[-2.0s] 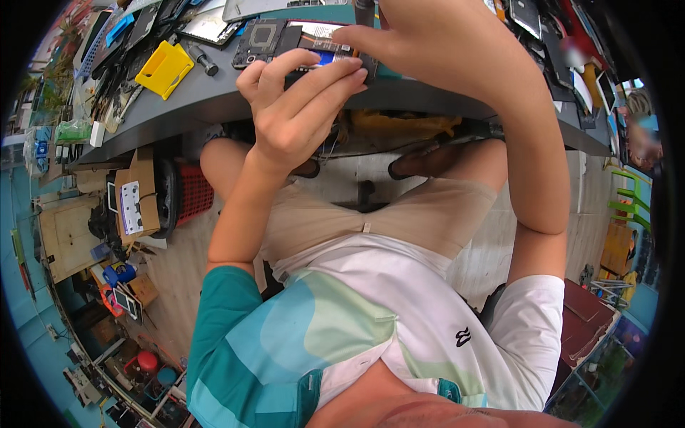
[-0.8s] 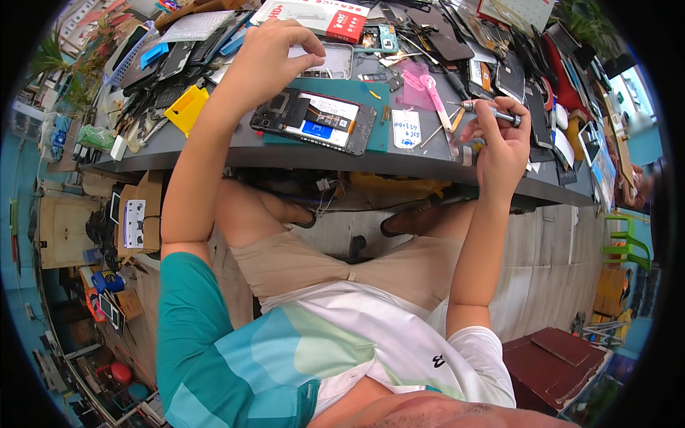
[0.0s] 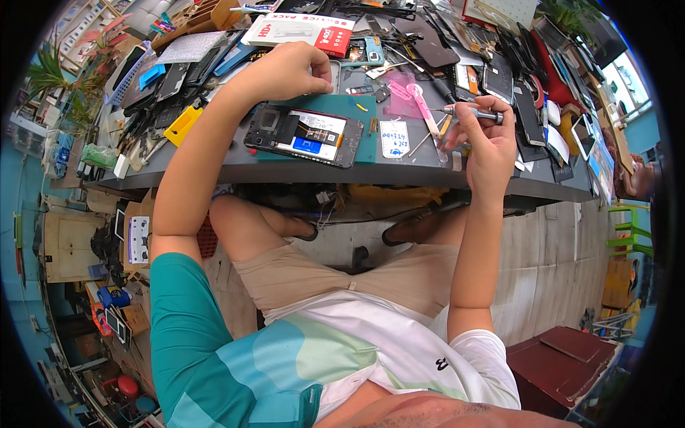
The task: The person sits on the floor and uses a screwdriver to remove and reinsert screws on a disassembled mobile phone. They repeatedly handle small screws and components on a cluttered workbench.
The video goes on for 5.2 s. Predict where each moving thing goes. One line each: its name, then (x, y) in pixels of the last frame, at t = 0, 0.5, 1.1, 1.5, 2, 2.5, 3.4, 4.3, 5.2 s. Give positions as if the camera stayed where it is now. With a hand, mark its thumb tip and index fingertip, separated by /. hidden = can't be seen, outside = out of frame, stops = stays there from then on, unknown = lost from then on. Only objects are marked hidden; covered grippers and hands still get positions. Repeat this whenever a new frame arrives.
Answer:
gray precision screwdriver: (473, 112) (472, 113) (473, 112) (473, 112) (474, 112) (475, 110) (410, 129) (393, 126) (356, 118)
left hand: (324, 89)/(320, 83) (328, 91)/(326, 88) (324, 79)/(323, 75) (329, 85)/(324, 81) (324, 57)/(321, 53) (316, 99)/(318, 89) (345, 144)/(354, 105) (344, 145)/(340, 99) (335, 155)/(329, 115)

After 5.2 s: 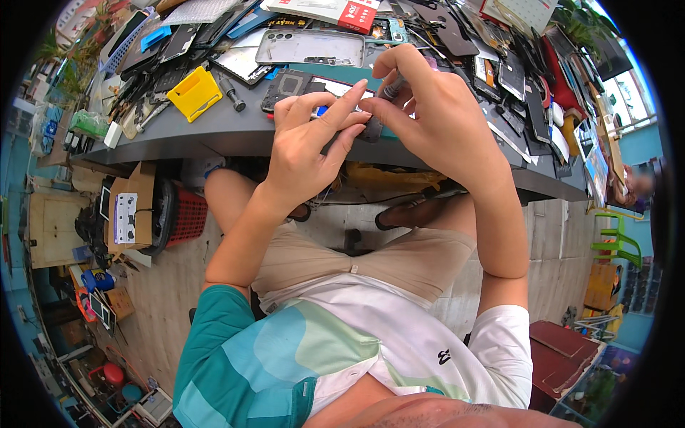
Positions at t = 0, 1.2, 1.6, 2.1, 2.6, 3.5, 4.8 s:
gray precision screwdriver: (392, 91) (381, 83) (385, 83) (374, 88) (377, 82) (391, 72) (487, 103)
left hand: (358, 128)/(362, 85) (299, 132)/(296, 111) (297, 132)/(295, 110) (353, 148)/(360, 135) (347, 146)/(358, 136) (347, 144)/(357, 134) (355, 59)/(355, 55)
right hand: (374, 101)/(386, 74) (361, 109)/(379, 71) (365, 105)/(379, 67) (347, 106)/(369, 70) (356, 98)/(372, 63) (369, 78)/(392, 50) (473, 92)/(480, 92)

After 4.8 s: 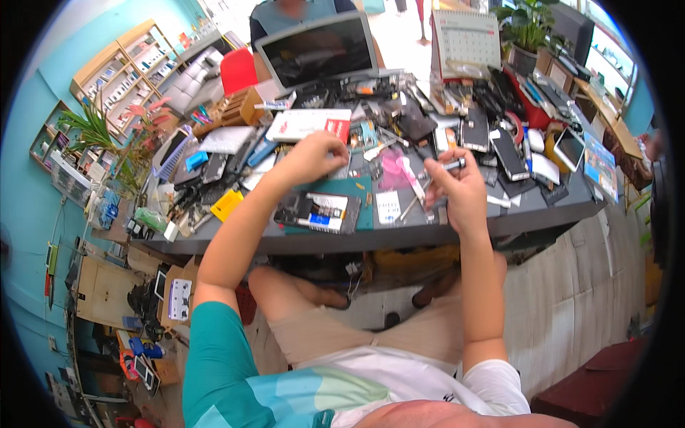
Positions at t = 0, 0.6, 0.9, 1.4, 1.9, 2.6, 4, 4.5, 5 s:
gray precision screwdriver: (446, 167) (439, 165) (439, 164) (438, 164) (437, 164) (440, 164) (387, 202) (384, 206) (368, 211)
left hand: (342, 164)/(341, 161) (337, 160)/(338, 154) (341, 161)/(343, 156) (339, 155)/(341, 151) (340, 167)/(341, 158) (334, 165)/(332, 163) (345, 228)/(333, 189) (346, 228)/(319, 183) (349, 227)/(320, 182)
right hand: (429, 164)/(440, 159) (428, 159)/(440, 153) (428, 157)/(440, 152) (427, 159)/(439, 152) (426, 159)/(438, 152) (426, 160)/(438, 153) (357, 213)/(380, 185) (356, 213)/(379, 188) (349, 222)/(358, 195)

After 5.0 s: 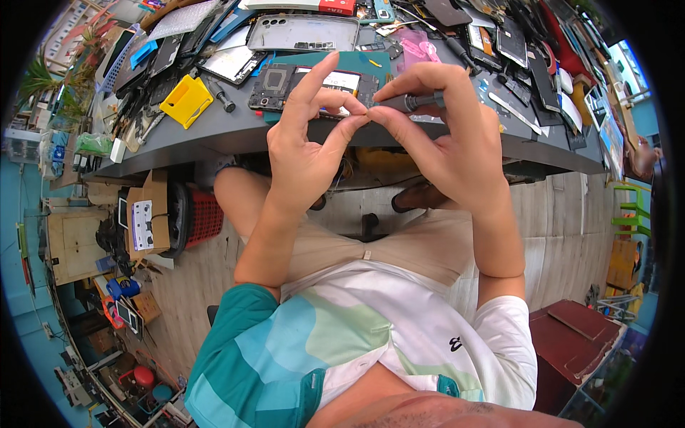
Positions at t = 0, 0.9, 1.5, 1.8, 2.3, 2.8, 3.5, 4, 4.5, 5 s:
gray precision screwdriver: (412, 102) (394, 98) (373, 82) (370, 82) (370, 89) (385, 81) (383, 84) (486, 60) (489, 69) (490, 70)
left hand: (363, 121)/(327, 56) (340, 145)/(335, 86) (361, 122)/(386, 132) (356, 121)/(388, 133) (357, 120)/(388, 131) (358, 120)/(389, 132) (358, 121)/(387, 130) (362, 149)/(370, 151) (344, 43)/(343, 37) (351, 49)/(350, 44)
right hand: (378, 113)/(400, 75) (379, 113)/(377, 81) (359, 112)/(360, 70) (360, 106)/(361, 63) (357, 107)/(367, 58) (373, 101)/(372, 59) (376, 105)/(381, 65) (466, 56)/(484, 44) (480, 64)/(493, 55) (476, 67)/(491, 56)

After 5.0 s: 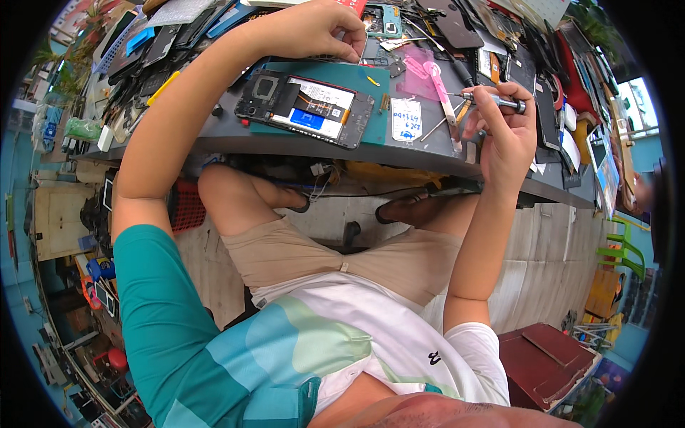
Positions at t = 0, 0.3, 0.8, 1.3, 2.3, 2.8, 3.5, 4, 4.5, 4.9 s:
gray precision screwdriver: (495, 101) (496, 100) (492, 93) (403, 93) (384, 112) (366, 116) (340, 113) hidden hidden hidden
left hand: (352, 60)/(351, 53) (347, 40)/(342, 37) (302, 70)/(304, 50) (326, 108)/(327, 53) (323, 152)/(317, 80) (311, 151)/(291, 115) (346, 142)/(361, 162) (334, 148)/(350, 151) (334, 155)/(348, 145) (334, 149)/(348, 148)
right hand: (481, 96)/(498, 86) (482, 95)/(499, 85) (469, 84)/(494, 75) (363, 99)/(406, 69) (347, 124)/(375, 96) (344, 137)/(350, 102) (326, 129)/(343, 92) (321, 129)/(343, 98) (318, 130)/(340, 98) (307, 134)/(339, 102)

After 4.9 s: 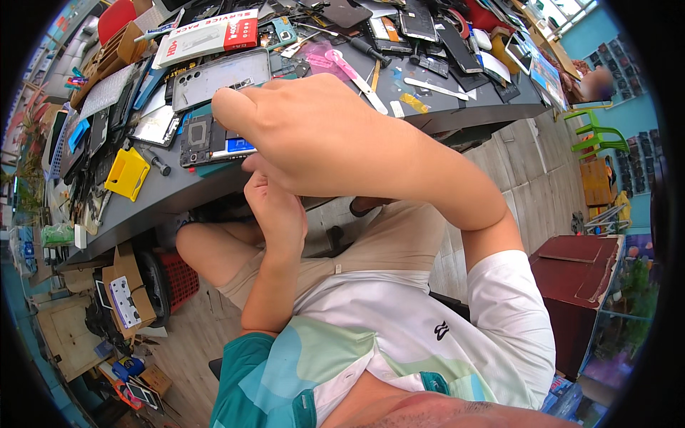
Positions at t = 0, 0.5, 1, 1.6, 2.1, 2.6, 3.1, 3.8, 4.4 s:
gray precision screwdriver: hidden hidden (268, 139) (395, 64) (393, 68) (391, 68) hidden hidden (389, 68)
silver phone back cover: (221, 79) (221, 79) (221, 79) (221, 79) (221, 79) (229, 75) (232, 72) (235, 71) (238, 68)
left hand: (275, 162)/(288, 157) (274, 168)/(288, 156) (276, 151)/(298, 162) (248, 97)/(244, 87) (266, 74)/(262, 58) (270, 70)/(271, 61) (278, 65)/(276, 61) (277, 69)/(274, 63) (259, 58)/(256, 56)
right hand: (242, 156)/(255, 117) (251, 148)/(255, 118) (259, 146)/(259, 111) (377, 64)/(394, 49) (375, 68)/(392, 50) (374, 69)/(390, 51) unknown

